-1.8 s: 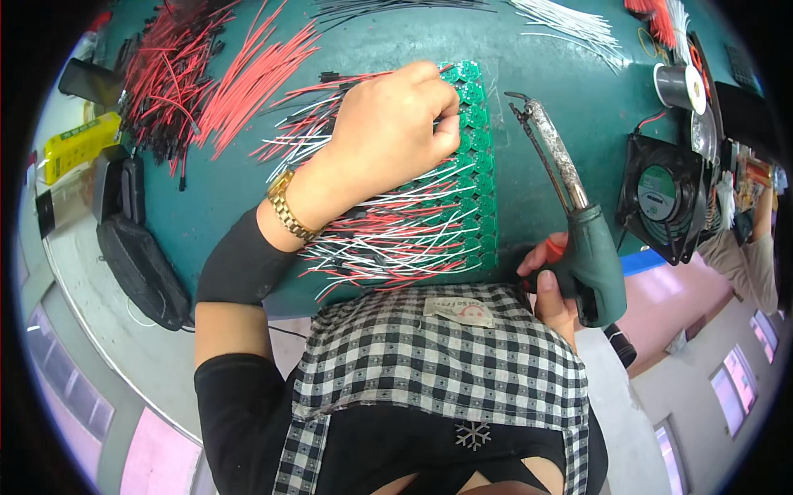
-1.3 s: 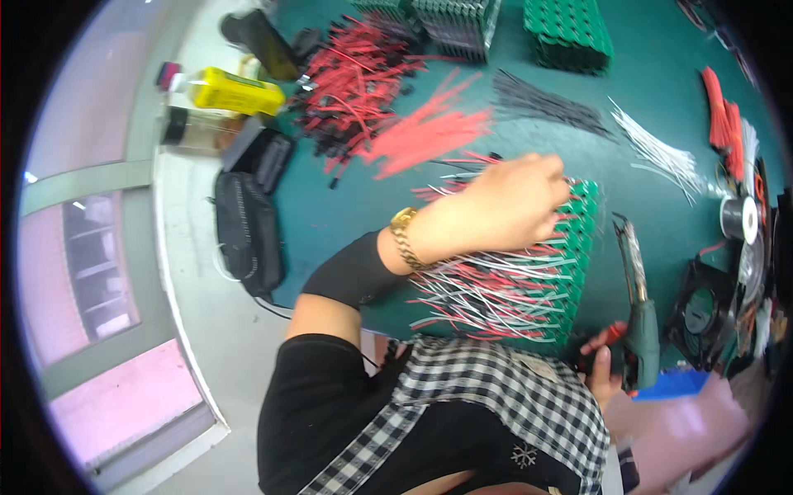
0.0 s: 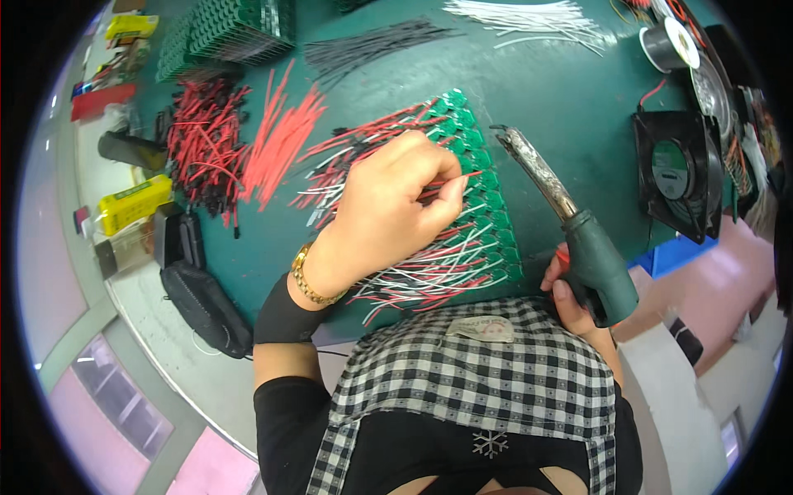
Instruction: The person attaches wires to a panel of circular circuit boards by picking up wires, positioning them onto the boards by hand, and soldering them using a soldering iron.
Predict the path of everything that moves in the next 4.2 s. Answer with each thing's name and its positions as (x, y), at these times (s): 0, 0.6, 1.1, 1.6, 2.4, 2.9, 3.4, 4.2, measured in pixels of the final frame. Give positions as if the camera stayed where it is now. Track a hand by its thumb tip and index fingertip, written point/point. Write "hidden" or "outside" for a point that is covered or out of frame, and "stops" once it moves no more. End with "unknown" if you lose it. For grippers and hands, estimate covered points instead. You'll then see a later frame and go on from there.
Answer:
green soldering gun: (585, 238) (562, 246) (555, 246) (556, 247) (543, 241) (558, 237) (557, 242) (554, 245)
left hand: (450, 178)/(446, 178) (442, 168)/(443, 167) (435, 171)/(435, 170) (433, 177)/(433, 177) (435, 177)/(436, 177) (439, 180)/(438, 181) (443, 198)/(444, 193) (455, 178)/(451, 178)
right hand: (549, 283)/(547, 265) (536, 282)/(536, 268) (525, 287)/(525, 275) (519, 290)/(531, 249) (520, 283)/(519, 264) (527, 282)/(533, 243) (525, 285)/(532, 249) (526, 284)/(528, 261)

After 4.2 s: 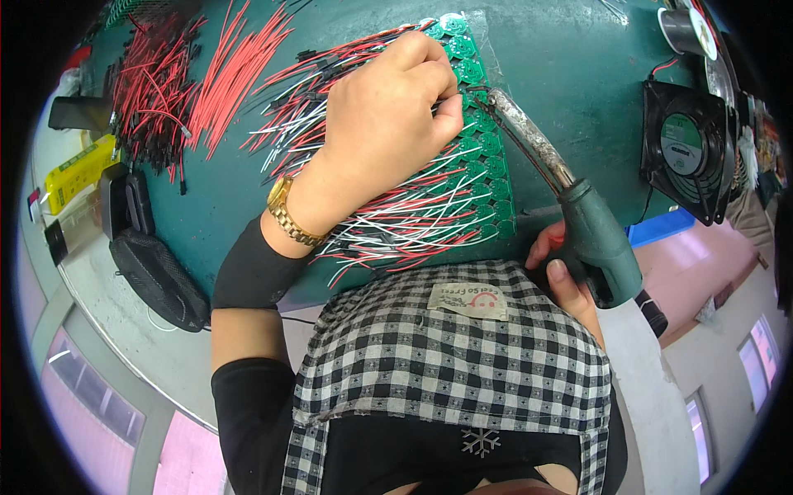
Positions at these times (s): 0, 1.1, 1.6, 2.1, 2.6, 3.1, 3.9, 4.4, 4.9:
green soldering gun: (585, 210) (651, 165) (549, 84) (571, 208) (650, 218) outside (581, 56) (549, 67) (526, 71)
green circuit board panel with wires: (421, 152) (386, 134) (370, 124) (360, 127) (380, 126) stops
red and black connector wire: hidden hidden hidden hidden hidden (141, 7) outside (387, 11) (384, 14)
left hand: (445, 96)/(440, 95) (393, 71)/(377, 46) (368, 96)/(348, 18) (282, 121)/(286, 51) (196, 29)/outside outside/(138, 8) outside (387, 10)/(384, 4) (384, 14)/(380, 7)
right hand: (544, 263)/(544, 228) (623, 215)/(603, 163) (511, 125)/(492, 97) (453, 288)/(451, 200) (483, 347)/(486, 208) (571, 13)/outside (564, 111)/(548, 74) (528, 108)/(522, 83) (496, 114)/(505, 93)

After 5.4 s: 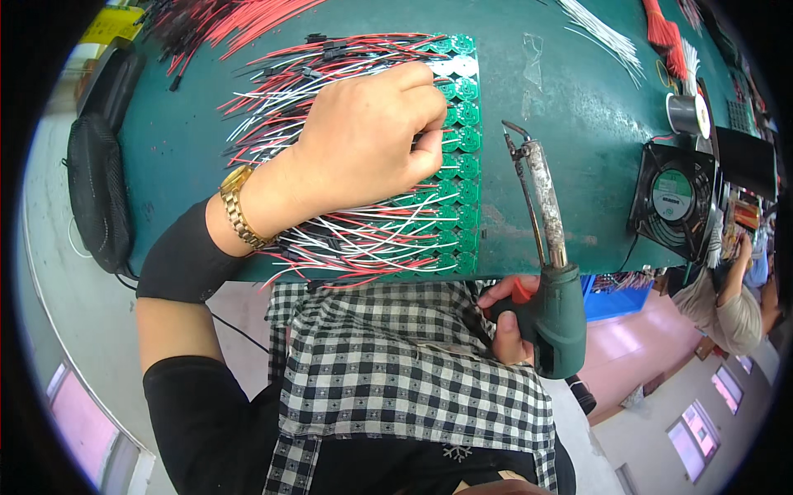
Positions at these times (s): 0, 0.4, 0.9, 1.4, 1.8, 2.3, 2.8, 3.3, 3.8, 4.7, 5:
green soldering gun: (559, 286) (550, 288) (536, 272) (532, 276) (565, 279) (558, 284) (536, 332) (550, 339) (578, 311) (579, 321) (577, 323)
red and black connector wire: (421, 136) (429, 141) (427, 139) (426, 142) (424, 142) (408, 148) hidden hidden hidden hidden hidden
red and black connector wire: hidden hidden hidden hidden hidden hidden hidden hidden outside (386, 4) (322, 15)
left hand: (421, 128)/(420, 125) (431, 134)/(433, 132) (429, 133)/(429, 130) (431, 138)/(428, 134) (430, 141)/(427, 138) (417, 144)/(413, 140) (282, 111)/(265, 99) unknown
right hand: (503, 314)/(512, 277) (512, 332)/(510, 288) (486, 322)/(507, 279) (483, 321)/(504, 276) (518, 326)/(526, 268) (511, 334)/(522, 273) (485, 383)/(509, 325) (492, 389)/(514, 324) (526, 360)/(540, 301) (530, 358)/(543, 310) (528, 358)/(534, 312)

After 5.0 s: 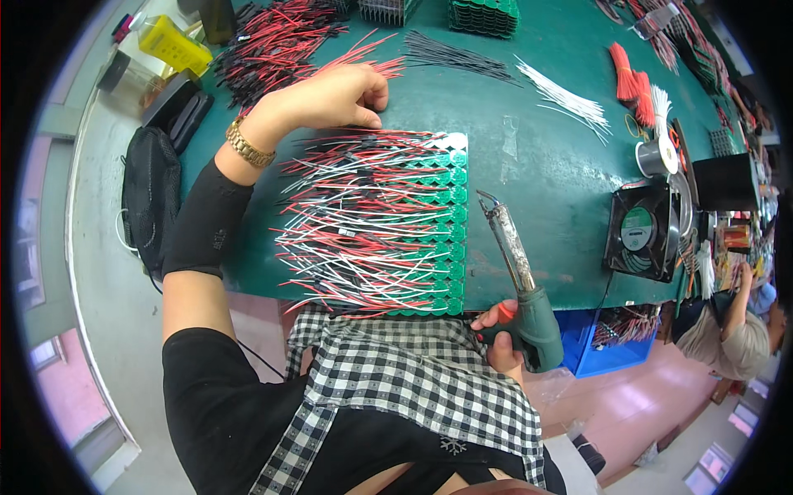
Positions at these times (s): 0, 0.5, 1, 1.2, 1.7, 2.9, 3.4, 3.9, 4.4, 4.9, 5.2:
green soldering gun: (534, 308) (527, 309) (523, 312) (526, 311) (536, 298) (512, 302) (504, 304) (522, 304) (507, 298) (518, 305) (512, 300)
red and black connector wire: (377, 111) (402, 116) (389, 91) (396, 112) (461, 179) (439, 217) stops
left hand: (375, 123)/(375, 106) (356, 81)/(356, 75) (379, 87)/(376, 80) (393, 101)/(389, 91) (463, 179)/(461, 173) (439, 214)/(440, 211) (438, 215)/(438, 212) (438, 216)/(439, 213) (435, 217)/(435, 215) (434, 218)/(433, 216) (428, 217)/(424, 215)
right hand: (498, 334)/(502, 304) (488, 340)/(502, 302) (483, 341)/(498, 303) (486, 339)/(499, 301) (505, 321)/(510, 291) (483, 329)/(488, 304) (472, 334)/(479, 311) (495, 330)/(498, 304) (481, 328)/(488, 302) (489, 331)/(494, 301) (485, 333)/(491, 298)

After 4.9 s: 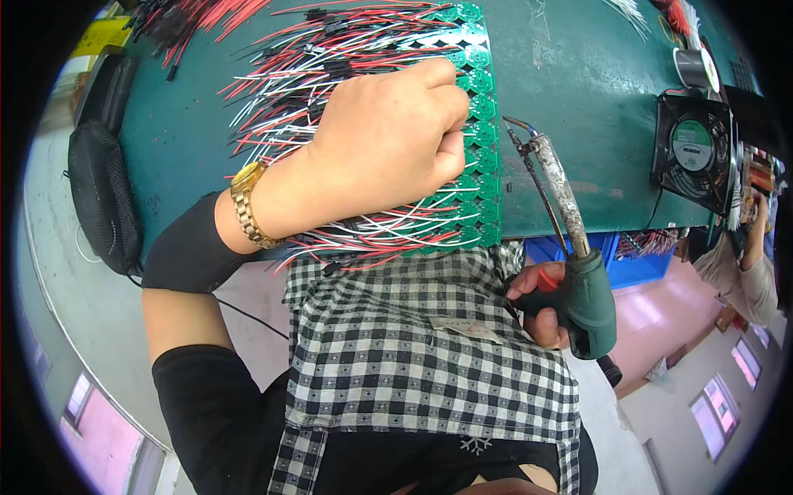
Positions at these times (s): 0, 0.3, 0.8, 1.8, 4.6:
green soldering gun: (585, 275) (580, 274) (593, 301) (583, 297) (572, 255)
left hand: (442, 129)/(439, 126) (431, 130)/(423, 126) outside unknown
right hand: (541, 320)/(545, 262) (539, 335)/(544, 261) (546, 370)/(550, 295) (540, 349)/(546, 289) (549, 313)/(534, 267)

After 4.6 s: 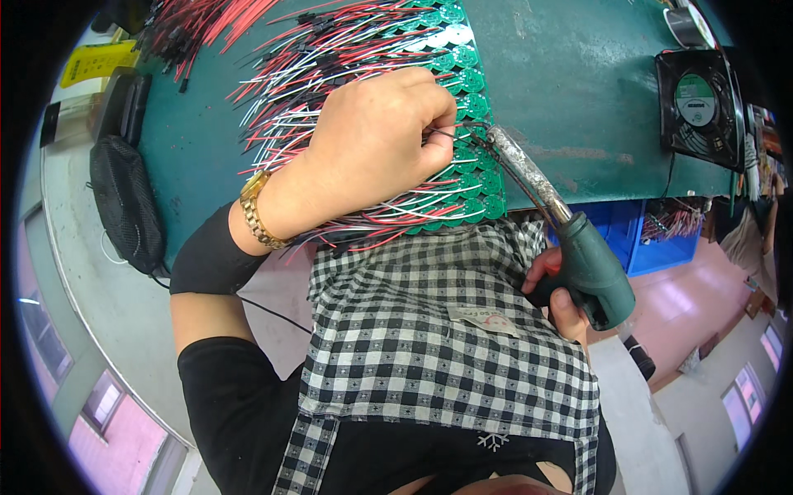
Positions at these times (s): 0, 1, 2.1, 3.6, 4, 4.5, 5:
green soldering gun: (580, 240) (609, 252) (610, 245) (618, 276) (613, 247) (590, 247) (605, 258)
red and black connector wire: hidden (442, 116) (436, 133) hidden hidden hidden hidden
red and black connector wire: hidden hidden hidden outside (462, 144) (464, 138) hidden
right hand: (557, 299)/(543, 253) (571, 301)/(568, 250) (576, 292)/(575, 244) (578, 352)/(575, 271) (583, 296)/(575, 251) (566, 304)/(561, 256) (569, 301)/(564, 249)

